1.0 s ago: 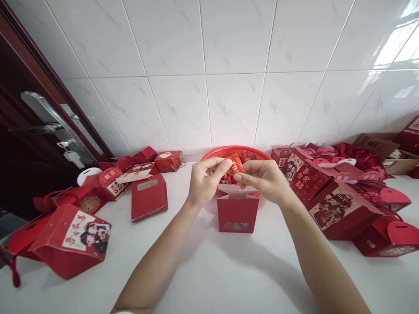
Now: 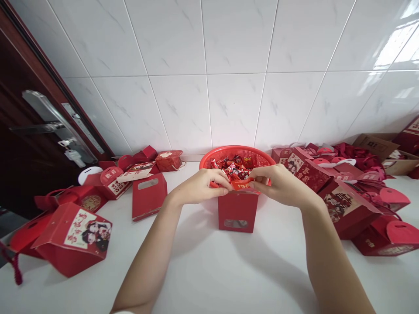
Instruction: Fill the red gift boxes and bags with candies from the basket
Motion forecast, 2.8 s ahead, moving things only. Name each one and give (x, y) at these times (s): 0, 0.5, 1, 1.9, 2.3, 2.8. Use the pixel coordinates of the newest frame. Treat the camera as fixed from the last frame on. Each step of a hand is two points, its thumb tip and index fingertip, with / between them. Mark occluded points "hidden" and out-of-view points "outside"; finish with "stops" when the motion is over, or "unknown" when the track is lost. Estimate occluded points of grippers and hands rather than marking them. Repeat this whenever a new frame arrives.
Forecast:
red gift bag with window: (237, 210) (237, 210) (238, 210) (245, 199) (250, 202) (254, 198)
left hand: (228, 190)/(234, 194) (232, 192)/(240, 185) (230, 196)/(238, 184) (230, 175)/(236, 162) (231, 170)/(233, 169) (228, 172)/(235, 167)
right hand: (251, 182)/(253, 190) (255, 183)/(261, 190) (251, 185)/(248, 191) (258, 173)/(261, 176) (259, 169)/(260, 174) (261, 168)/(263, 172)

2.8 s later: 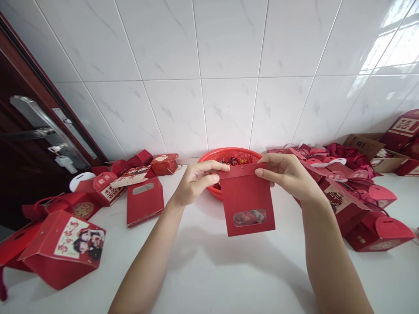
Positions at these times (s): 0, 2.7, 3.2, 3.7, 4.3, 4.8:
red gift bag with window: (247, 200) (375, 251) (362, 243) stops
red gift bag with window: (145, 201) (145, 201) (145, 201) (145, 201) (149, 223) (241, 221)
left hand: (223, 175)/(230, 170) (232, 185)/(234, 186) (226, 180)/(226, 180) unknown
right hand: (254, 169)/(257, 174) (411, 250)/outside (279, 230)/(290, 248) (234, 257)/(237, 269) (232, 251)/(233, 258) (242, 231)/(248, 217)

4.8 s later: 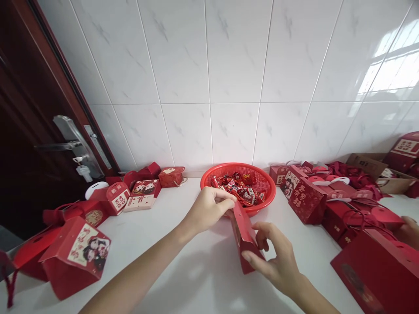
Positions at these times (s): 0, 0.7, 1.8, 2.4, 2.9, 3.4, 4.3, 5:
red gift bag with window: (244, 235) (239, 253) (236, 249) stops
handful of red candy packets: hidden hidden hidden (254, 184) (253, 188) (253, 189) (249, 192) (249, 193)
left hand: (234, 203)/(241, 207) (233, 218)/(227, 230) (230, 200)/(227, 205) (242, 182)/(236, 192) (230, 181)/(236, 181) (235, 213)/(246, 199) (233, 177)/(238, 181) (234, 196)/(239, 190)
right hand: (244, 246)/(251, 232) (262, 215)/(250, 231) (253, 169)/(254, 177) (251, 171)/(253, 179) stops

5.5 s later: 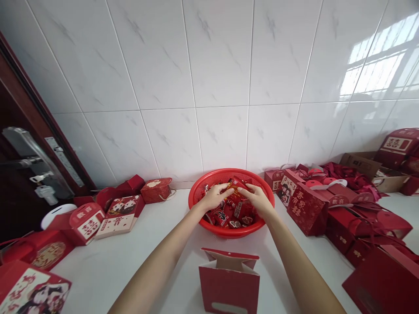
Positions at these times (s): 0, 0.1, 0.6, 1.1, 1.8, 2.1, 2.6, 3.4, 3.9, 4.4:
left hand: (233, 187)/(235, 191) (227, 184)/(231, 185) (213, 195)/(214, 190) (218, 188)/(220, 180) (217, 189)/(221, 186) (222, 196)/(229, 194) (232, 197)/(229, 200) (232, 188)/(236, 191) (227, 222)/(238, 222) (234, 187)/(227, 196)
right hand: (238, 186)/(241, 184) (239, 186)/(242, 184) (250, 181)/(252, 181) (245, 182)/(249, 183) stops

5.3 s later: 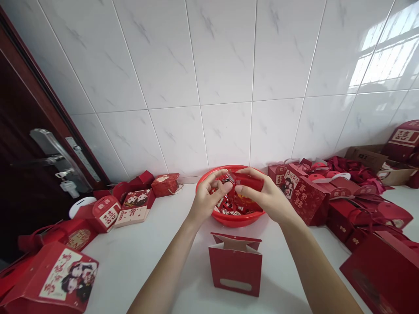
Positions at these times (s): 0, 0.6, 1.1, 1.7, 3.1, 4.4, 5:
red gift bag with window: (236, 266) (236, 266) (237, 262) (239, 258) (242, 242) (242, 244) (246, 246)
handful of red candy packets: (245, 191) (250, 210) (272, 226) (268, 231) (249, 210) (241, 219) (248, 222)
left hand: (231, 182)/(229, 174) (239, 218)/(224, 217) (237, 243)/(245, 240) (241, 231)/(243, 233) (245, 230)/(238, 224) (243, 230)/(238, 220) (245, 231)/(242, 213)
right hand: (235, 185)/(233, 177) (241, 203)/(233, 197) (259, 217)/(251, 217) (256, 227)/(248, 229) (241, 203)/(236, 201) (237, 220)/(230, 216) (241, 221)/(232, 223)

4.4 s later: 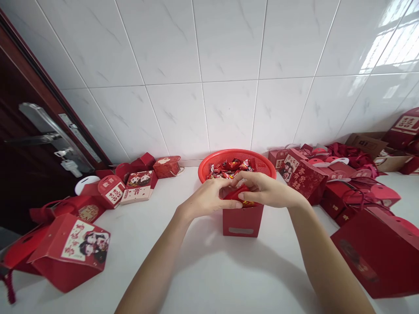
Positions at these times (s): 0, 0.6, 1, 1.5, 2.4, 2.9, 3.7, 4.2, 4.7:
red gift bag with window: (242, 218) (245, 220) (249, 225) (254, 238) (246, 237) (237, 263) (238, 243) (242, 221) (239, 194)
handful of red candy packets: (243, 195) (250, 198) (251, 200) (252, 197) hidden hidden hidden hidden hidden
left hand: (245, 204)/(240, 197) (246, 205)/(243, 190) (240, 215)/(235, 200) (244, 217)/(236, 200) (240, 207)/(227, 205) (241, 218)/(228, 216) (239, 213)/(228, 211) (240, 200)/(227, 203) (227, 177)/(221, 179)
right hand: (240, 196)/(232, 193) (243, 197)/(234, 198) (250, 197)/(240, 196) (250, 195)/(253, 198) (245, 207)/(251, 207) (241, 222)/(239, 225) unknown

